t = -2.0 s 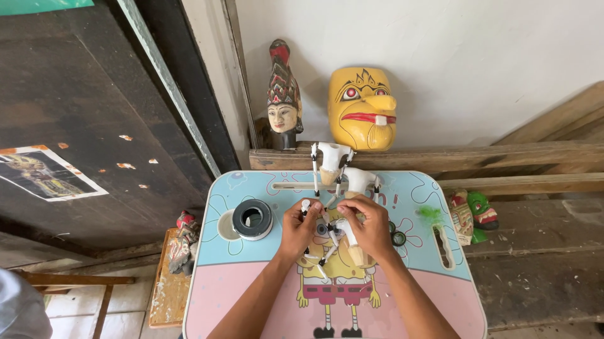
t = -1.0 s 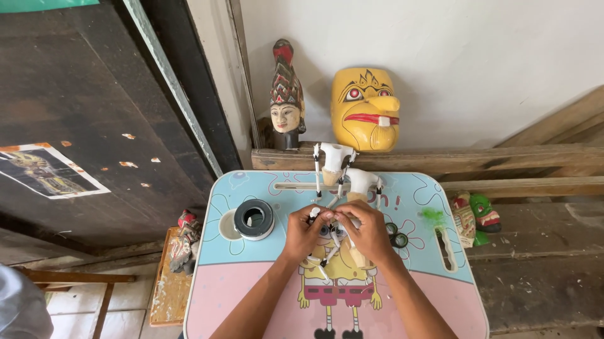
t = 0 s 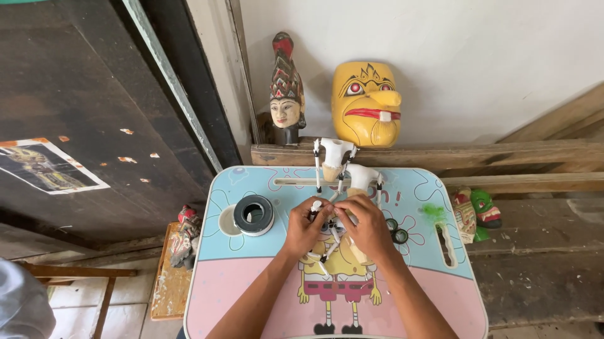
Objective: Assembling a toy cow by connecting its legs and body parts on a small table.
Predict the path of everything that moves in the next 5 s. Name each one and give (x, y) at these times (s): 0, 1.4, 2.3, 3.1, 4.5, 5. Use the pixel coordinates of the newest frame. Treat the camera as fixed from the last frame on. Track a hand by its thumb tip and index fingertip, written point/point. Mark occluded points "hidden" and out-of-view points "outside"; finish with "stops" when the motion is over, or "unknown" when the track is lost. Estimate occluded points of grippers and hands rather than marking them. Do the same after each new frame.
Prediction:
white jointed toy limb with black joints: (313, 215) (314, 216) (315, 215) (317, 229) (327, 235) (326, 233)
left hand: (334, 206)/(334, 207) (332, 204)/(334, 211) (332, 205)/(333, 213) (320, 207)/(328, 213) (344, 217)/(344, 211) (340, 216)/(340, 208)
right hand: (338, 209)/(334, 206) (338, 207)/(335, 206) (337, 210)/(335, 208) (338, 208)/(337, 206) (343, 204)/(341, 202) (342, 205)/(342, 193)

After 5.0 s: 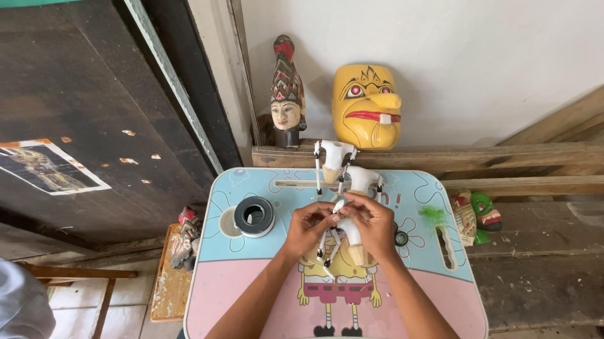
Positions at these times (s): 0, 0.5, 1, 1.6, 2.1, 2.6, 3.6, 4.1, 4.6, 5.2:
white jointed toy limb with black joints: (326, 234) (325, 235) (324, 234) (325, 239) (328, 241) (331, 236) (335, 242) (346, 245) (356, 243) (358, 250)
left hand: (340, 218)/(340, 210) (336, 209)/(336, 202) (323, 203)/(329, 204) (321, 204)/(325, 206) (345, 223)/(338, 208) (345, 223)/(341, 214) (346, 217)/(350, 215) (355, 223)/(351, 210) (341, 213)/(340, 216) (344, 215)/(348, 226)
right hand: (342, 207)/(342, 195) (339, 210)/(335, 201) (335, 212)/(331, 203) (334, 216)/(331, 214) (340, 208)/(338, 208) (353, 200)/(347, 204) (355, 190)/(349, 195) (361, 194)/(357, 199) (354, 196)/(350, 198) (345, 207)/(343, 211)

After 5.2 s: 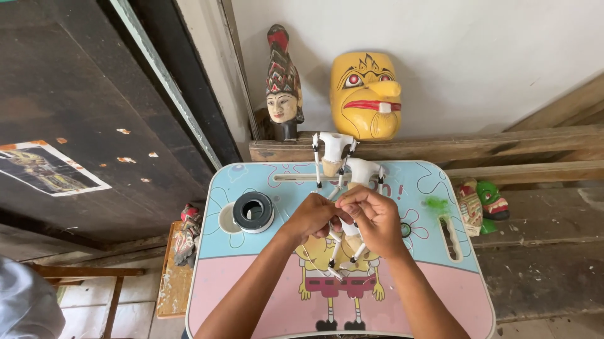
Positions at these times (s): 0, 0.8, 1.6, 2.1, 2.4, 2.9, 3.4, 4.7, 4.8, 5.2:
white jointed toy limb with black joints: (360, 246) (353, 239) (351, 240) (351, 237) (359, 236) (363, 234) (363, 235) (354, 234) stops
left hand: (344, 210)/(349, 221) (345, 210)/(344, 217) (337, 208)/(339, 209) (351, 207)/(355, 202) (351, 206)/(353, 200) (347, 205)/(352, 200) (338, 206)/(344, 222) (339, 207)/(345, 211) stops
right hand: (344, 203)/(342, 207) (351, 196)/(346, 194) (352, 197)/(345, 195) (362, 193)/(356, 193) (372, 195)/(367, 198) (367, 197)/(363, 200) (363, 195)/(359, 197) (351, 199)/(346, 194) (351, 199)/(344, 195) (351, 201)/(344, 199)

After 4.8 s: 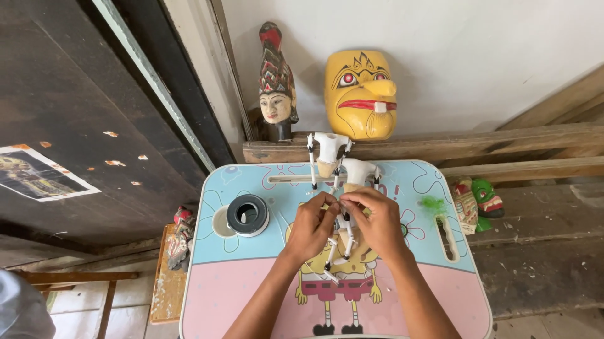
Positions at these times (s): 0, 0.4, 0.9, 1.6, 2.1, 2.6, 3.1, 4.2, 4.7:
left hand: (333, 207)/(340, 212) (334, 207)/(340, 210) (332, 209)/(337, 211) (331, 209)/(337, 210) (333, 209)/(339, 209) (337, 206)/(337, 204) (334, 200)/(332, 200) (334, 208)/(339, 211) (328, 201)/(335, 203)
right hand: (345, 199)/(339, 195) (346, 201)/(339, 199) (363, 189)/(365, 183) (346, 203)/(348, 180) (346, 205)/(342, 193) (347, 204)/(339, 188) (346, 200)/(345, 193) (346, 198)/(351, 187) (343, 204)/(346, 195)

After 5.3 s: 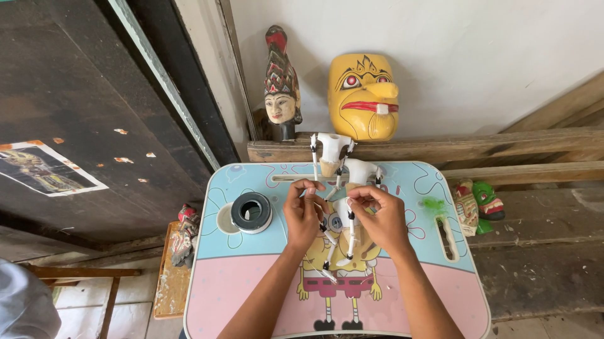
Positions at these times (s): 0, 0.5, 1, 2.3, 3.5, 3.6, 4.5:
white jointed toy limb with black joints: (352, 235) (355, 236) (354, 235) (359, 246) (348, 241) (348, 240) (341, 242)
left hand: (308, 188)/(314, 189) (303, 186)/(306, 186) (337, 199)/(340, 199) (324, 197)/(327, 199) (340, 200)/(327, 213) (341, 202)/(328, 213) (330, 195)/(321, 208)
right hand: (351, 202)/(348, 194) (351, 202)/(346, 194) (350, 204)/(345, 193) (347, 203)/(334, 192) (345, 205)/(333, 185) (345, 207)/(333, 187) (338, 206)/(330, 199)

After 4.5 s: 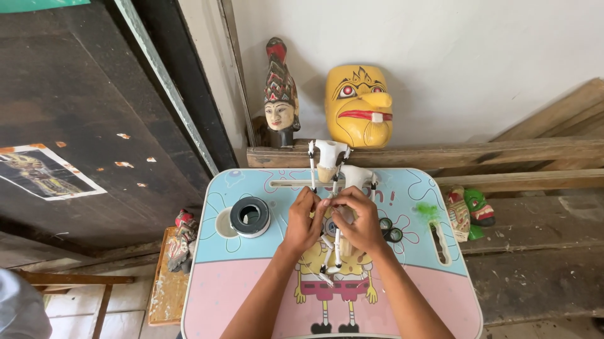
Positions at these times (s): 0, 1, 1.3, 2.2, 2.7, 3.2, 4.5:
left hand: (327, 199)/(318, 212) (332, 203)/(320, 189) (343, 211)/(335, 204) (338, 207)/(341, 201) (334, 204)/(337, 200) (335, 204)/(337, 201) (353, 221)/(339, 200)
right hand: (334, 210)/(326, 203) (343, 197)/(339, 198) (345, 195)/(341, 196) (346, 197)/(342, 192) (342, 206)/(334, 197) (341, 201)/(335, 199) (343, 199)/(338, 196)

